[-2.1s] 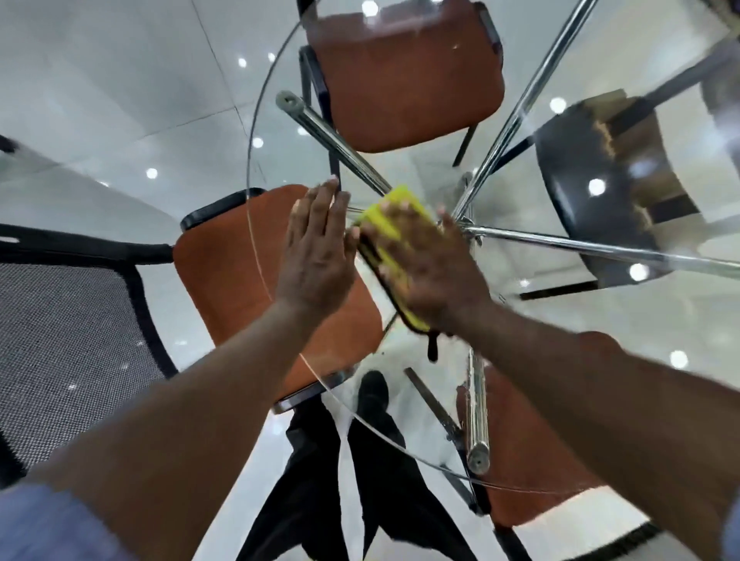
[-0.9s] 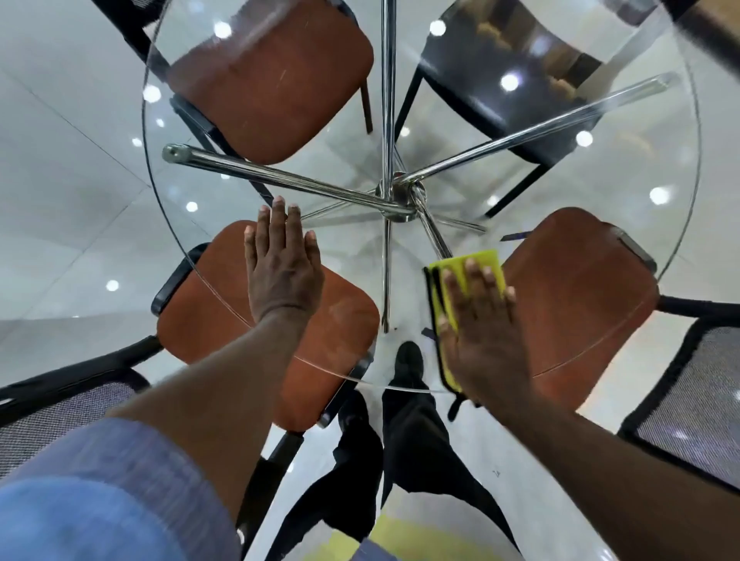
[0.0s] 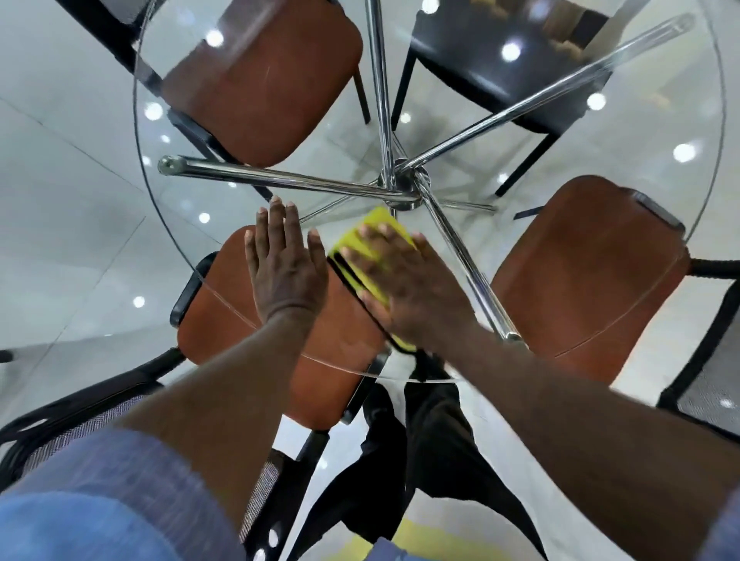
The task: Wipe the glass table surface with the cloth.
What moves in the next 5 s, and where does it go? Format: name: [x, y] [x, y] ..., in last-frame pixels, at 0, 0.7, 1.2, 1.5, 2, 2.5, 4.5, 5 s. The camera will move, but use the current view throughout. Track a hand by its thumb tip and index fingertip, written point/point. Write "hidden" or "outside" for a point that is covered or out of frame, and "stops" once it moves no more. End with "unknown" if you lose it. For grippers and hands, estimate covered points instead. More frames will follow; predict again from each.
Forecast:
yellow cloth with black trim: [384, 275] [555, 255] [460, 279] [577, 235] [457, 172] [447, 246] [266, 314] [366, 251]
left hand: [309, 233]/[284, 205] [374, 288]/[361, 237] [374, 288]/[361, 238] [376, 287]/[361, 235] [376, 288]/[362, 238] [376, 287]/[361, 237] [244, 370]/[234, 348] [303, 362]/[283, 329]
right hand: [363, 285]/[352, 243] [544, 256]/[553, 213] [455, 296]/[430, 259] [559, 235]/[586, 193] [455, 180]/[438, 140] [436, 258]/[416, 212] [270, 343]/[236, 304] [341, 262]/[338, 212]

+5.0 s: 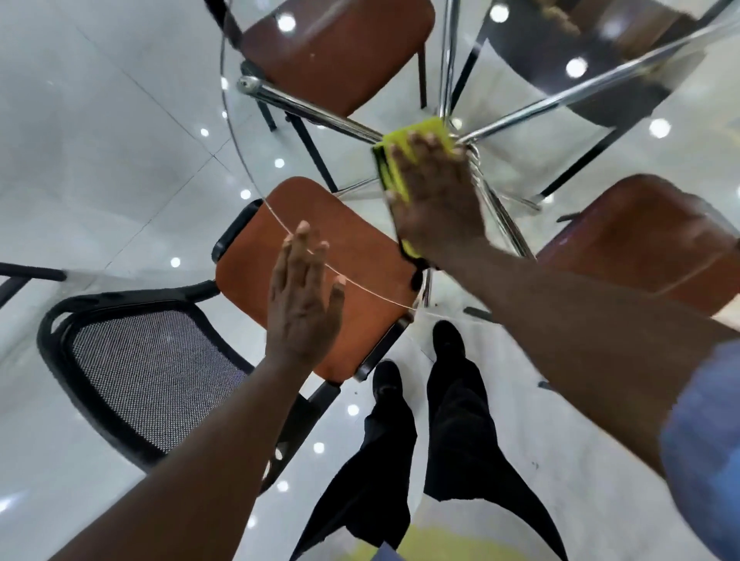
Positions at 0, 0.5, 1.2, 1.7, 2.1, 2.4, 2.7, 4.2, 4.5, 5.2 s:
yellow cloth with black trim: [416, 185] [670, 199] outside [718, 132] [629, 83] [726, 183] [706, 48] outside outside outside
left hand: [341, 277]/[327, 244] [489, 256]/[479, 201] [558, 155]/[544, 101] [558, 157]/[537, 106] [563, 153]/[543, 102] [566, 152]/[542, 103] [561, 154]/[542, 103] [526, 22]/outside [531, 18]/outside [394, 1]/outside
right hand: [391, 193]/[396, 142] [628, 181]/[663, 139] [731, 67]/outside [701, 118]/[721, 74] [609, 97]/[630, 50] [697, 173]/[725, 130] [667, 37]/outside outside outside outside

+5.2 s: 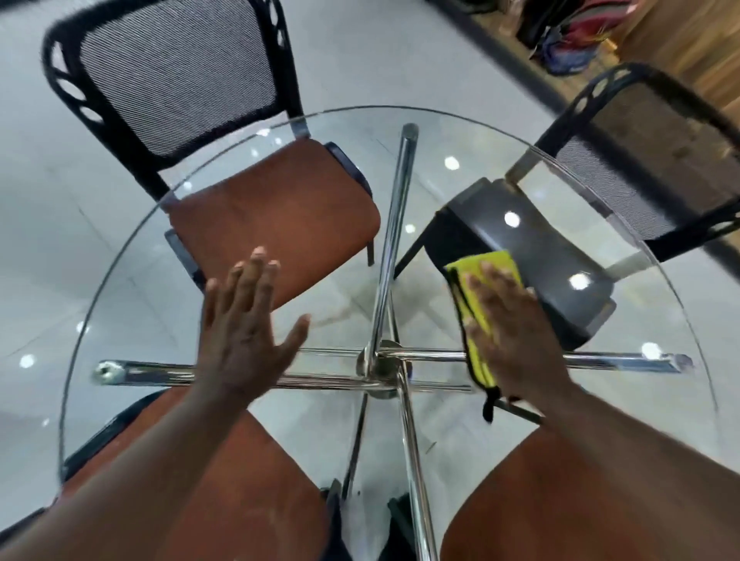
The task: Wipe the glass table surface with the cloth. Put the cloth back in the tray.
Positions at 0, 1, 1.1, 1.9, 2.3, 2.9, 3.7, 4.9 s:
yellow cloth with black trim: [488, 318] [267, 180] [204, 221] [128, 349] [158, 312] [438, 462] outside hidden
left hand: [304, 317]/[269, 264] [261, 315]/[215, 266] [217, 320]/[172, 281] [142, 447]/[123, 419] outside/[59, 540] outside/[240, 549] unknown
right hand: [470, 320]/[471, 275] [239, 182]/[248, 146] [186, 250]/[176, 206] [134, 381]/[112, 330] [112, 342]/[112, 288] [422, 479]/[423, 425] outside unknown

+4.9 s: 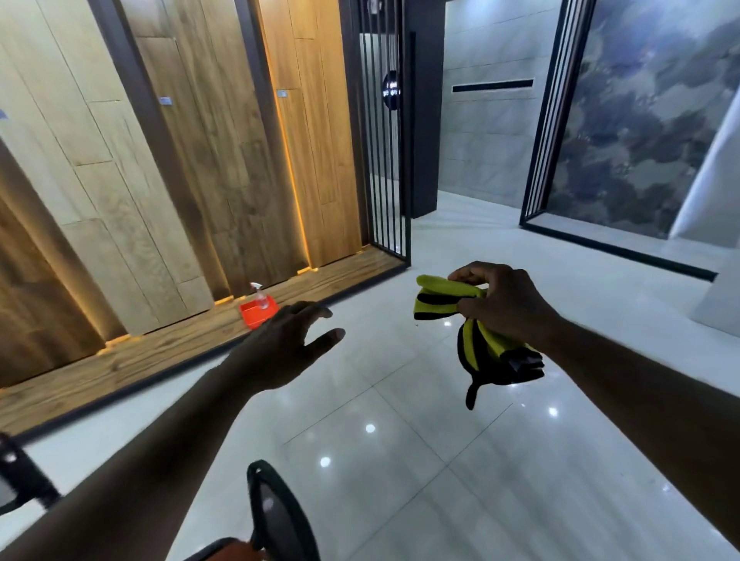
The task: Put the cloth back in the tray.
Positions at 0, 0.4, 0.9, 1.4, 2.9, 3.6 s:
yellow cloth with black trim: [480, 333] [433, 268] [381, 221] [329, 204] [254, 236] [245, 269]
left hand: [341, 328]/[330, 316] [346, 267]/[336, 267] unknown
right hand: [461, 306]/[447, 281] [421, 251]/[409, 236] [373, 213]/[368, 202] [320, 199]/[313, 192] [251, 233]/[251, 233] [249, 266]/[245, 267]

